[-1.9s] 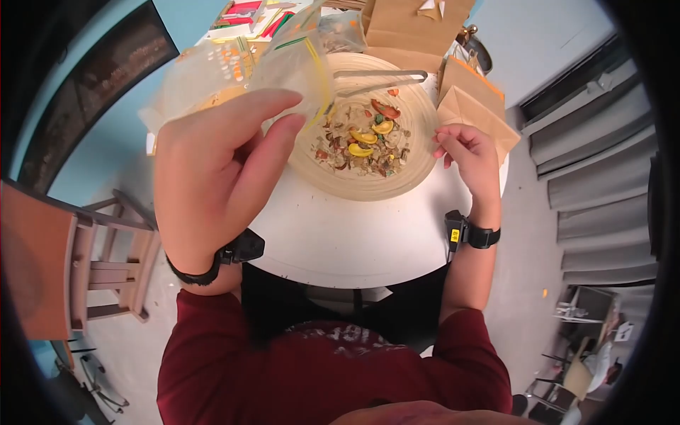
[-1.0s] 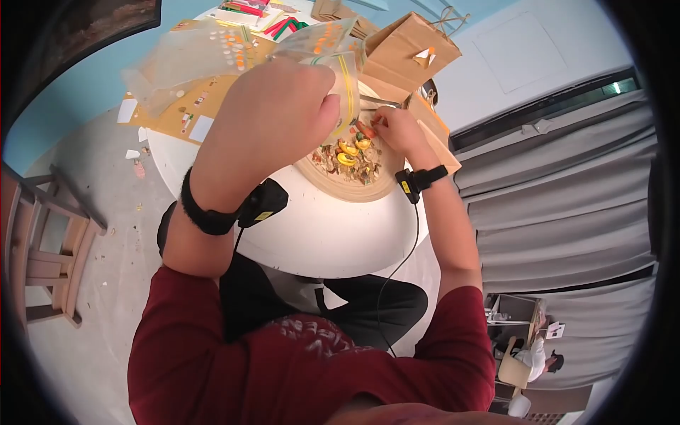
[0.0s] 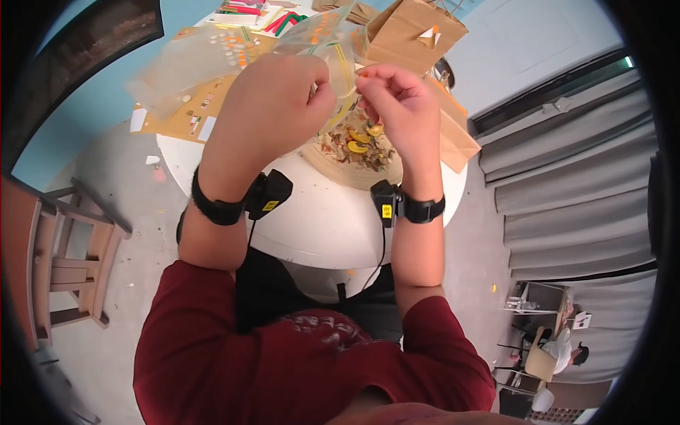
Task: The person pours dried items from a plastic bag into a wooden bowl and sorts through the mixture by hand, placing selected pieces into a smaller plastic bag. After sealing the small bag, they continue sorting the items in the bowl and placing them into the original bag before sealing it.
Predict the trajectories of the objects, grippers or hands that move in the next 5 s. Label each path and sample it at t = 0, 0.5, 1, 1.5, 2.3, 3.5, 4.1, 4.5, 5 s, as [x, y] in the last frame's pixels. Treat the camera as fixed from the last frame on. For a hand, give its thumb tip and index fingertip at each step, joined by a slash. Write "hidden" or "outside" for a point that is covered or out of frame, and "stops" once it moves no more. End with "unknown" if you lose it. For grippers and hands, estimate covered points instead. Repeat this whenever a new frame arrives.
clear zip bag with yellow-green seal: [334, 83] [327, 69] [328, 73] [329, 77] [325, 93] [303, 90] [308, 78] [305, 75] [301, 73]
small orange dried piece: [360, 72] [338, 86] [341, 93] [341, 101] hidden hidden hidden hidden hidden
left hand: [323, 86]/[316, 84] [328, 95]/[329, 85] [324, 98]/[316, 96] [322, 105]/[313, 106] [313, 95]/[303, 99] [284, 78]/[289, 70] [287, 84]/[288, 78] [284, 83]/[280, 80] [279, 82]/[275, 80]
right hand: [364, 82]/[361, 76] [344, 95]/[343, 90] [342, 101]/[338, 94] [343, 108]/[341, 107] [355, 100]/[351, 94] [389, 131]/[390, 130] [404, 89]/[403, 82] [393, 129]/[387, 120] [384, 124]/[389, 117]

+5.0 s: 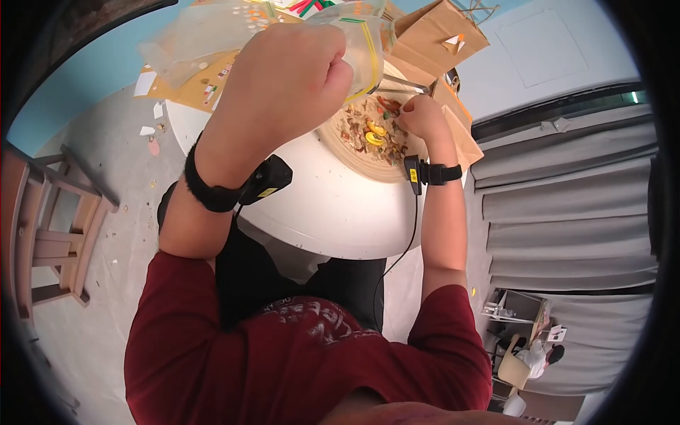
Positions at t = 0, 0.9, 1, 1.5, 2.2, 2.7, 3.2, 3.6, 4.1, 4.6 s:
clear zip bag with yellow-green seal: [355, 55] [356, 53] [356, 53] [363, 56] [360, 55] [363, 55] [367, 56] [369, 58] [369, 58] [359, 50]
small green dried piece: [387, 116] [388, 113] [390, 112] [367, 56] hidden hidden hidden hidden hidden hidden
thin pale dried sliver: hidden hidden hidden hidden hidden hidden hidden [391, 135] [402, 113] [405, 100]
left hand: [331, 59]/[326, 56] [328, 60]/[321, 59] [329, 60]/[322, 60] [343, 63]/[336, 62] [332, 59]/[327, 57] [337, 60]/[330, 59] [346, 62]/[341, 60] [351, 63]/[344, 62] [349, 68]/[343, 63] [349, 82]/[346, 81]
right hand: [399, 120]/[404, 114] [393, 114]/[391, 113] [395, 111]/[392, 110] [403, 44]/[396, 33] [396, 141]/[399, 138] [399, 139]/[401, 137] [405, 134]/[405, 134] [394, 136]/[398, 131] [399, 119]/[402, 115] [400, 105]/[411, 117]

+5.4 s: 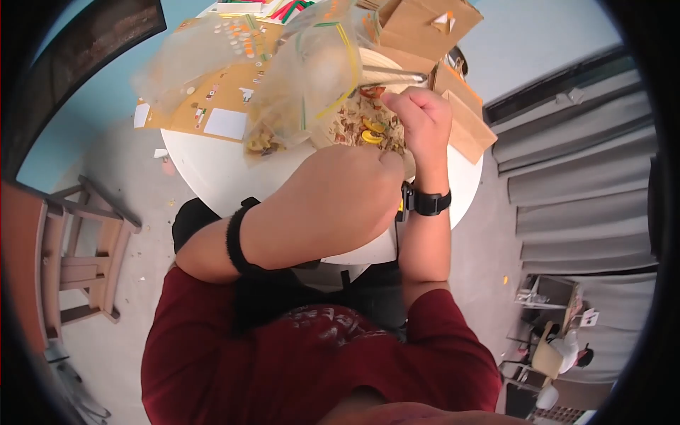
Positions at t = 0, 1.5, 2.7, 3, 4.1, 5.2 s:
thin pale dried sliver: [387, 92] [389, 129] [399, 125] [398, 123] [409, 129] hidden
left hand: [389, 187]/[386, 175] [387, 131]/[388, 144] [394, 133]/[393, 137] [394, 130]/[394, 135] [406, 136]/[403, 156] [305, 141]/[308, 99]
right hand: [387, 98]/[393, 112] [396, 131]/[386, 145] [404, 125]/[402, 137] [400, 124]/[391, 126] [410, 108]/[400, 117] [377, 105]/[372, 94]

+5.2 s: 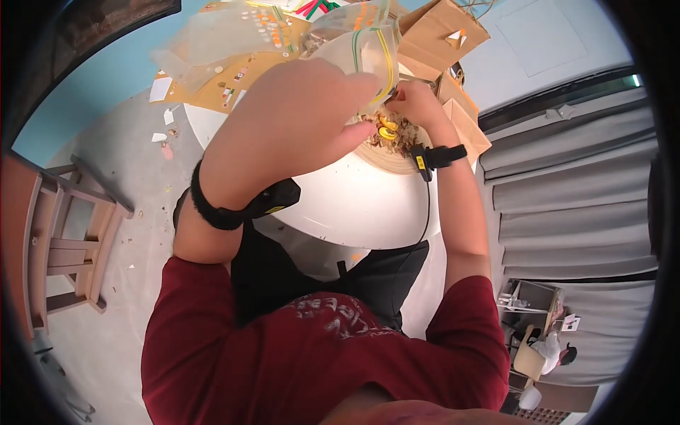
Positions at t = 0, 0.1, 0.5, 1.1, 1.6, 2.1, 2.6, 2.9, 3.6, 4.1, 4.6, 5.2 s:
clear zip bag with yellow-green seal: [359, 62] [359, 62] [350, 44] [348, 37] [346, 37] [352, 37] [351, 37] [352, 37] stops
red-brown dried fruit slice: [397, 96] [395, 95] [397, 76] hidden hidden hidden hidden hidden hidden hidden hidden hidden
yellow dried citrus slice: [389, 125] [389, 125] [389, 125] [389, 125] [397, 106] [391, 108] stops
left hand: [365, 125]/[372, 91] [360, 125]/[362, 101] [361, 95]/[352, 89] [356, 81]/[347, 75] [353, 81]/[341, 77] [359, 82]/[343, 80] [359, 81]/[344, 79] [360, 83]/[345, 81] [363, 85]/[348, 82] [366, 88]/[352, 85] unknown
right hand: [393, 105]/[389, 96] [390, 106]/[387, 97] [407, 81]/[406, 79] [401, 103]/[401, 96] [403, 108]/[403, 103] [399, 108]/[397, 104] [408, 107]/[407, 103] [404, 113]/[406, 111] [400, 105]/[404, 113] stops

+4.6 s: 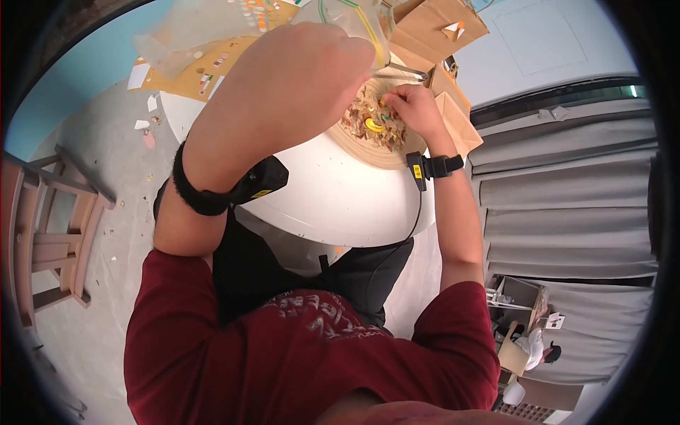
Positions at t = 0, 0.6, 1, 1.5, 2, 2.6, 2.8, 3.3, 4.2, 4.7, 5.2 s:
clear zip bag with yellow-green seal: [344, 21] [343, 20] [339, 19] [340, 19] [344, 19] [346, 19] [343, 21] [341, 18] [332, 14] [340, 17] [317, 16]
yellow dried citrus slice: [382, 102] [383, 102] [384, 101] [384, 98] [386, 91] outside hidden hidden hidden hidden hidden
pale yellow dried fruit slice: hidden hidden hidden hidden hidden hidden hidden hidden [350, 89] outside hidden
right hand: [387, 98]/[390, 100] [390, 96]/[392, 103] [392, 95]/[395, 105] [382, 103]/[389, 102] [384, 93]/[389, 92] [418, 23]/[414, 11] [403, 37]/[398, 36] [375, 123]/[380, 115] [362, 94]/[354, 86] [424, 11]/[423, 4] [356, 76]/[354, 67]

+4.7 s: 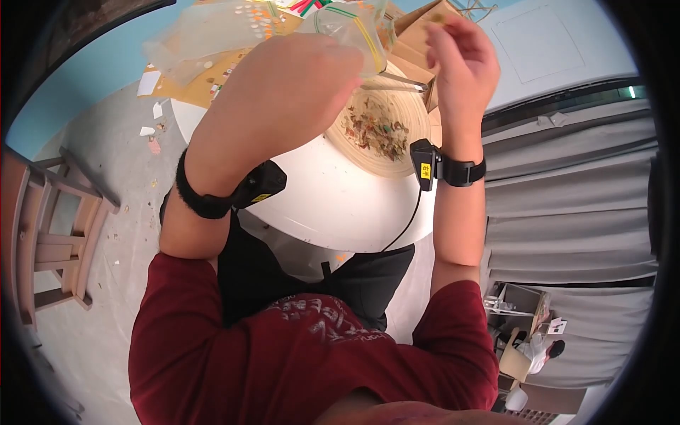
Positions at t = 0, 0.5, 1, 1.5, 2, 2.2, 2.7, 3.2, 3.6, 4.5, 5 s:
clear zip bag with yellow-green seal: [348, 35] [328, 34] [325, 32] [329, 31] [341, 39] [337, 33] [364, 55] [435, 210] [453, 225] [434, 201] [435, 201]
left hand: [353, 81]/[338, 77] [318, 53]/[308, 49] [315, 54]/[300, 53] [316, 58]/[303, 54] [339, 77]/[322, 72] [343, 86]/[322, 76] [348, 90]/[331, 88] [420, 183]/[425, 211] [411, 202]/[410, 206] [399, 191]/[391, 187] [401, 194]/[393, 193]
right hand: [424, 28]/[423, 20] [359, 88]/[357, 79] [343, 78]/[346, 77] [350, 78]/[353, 76] [373, 35]/[369, 28] [366, 50]/[361, 43] [394, 82]/[377, 70] [452, 178]/[457, 175] [483, 206]/[490, 201] [460, 191]/[456, 185] [462, 185]/[457, 182]

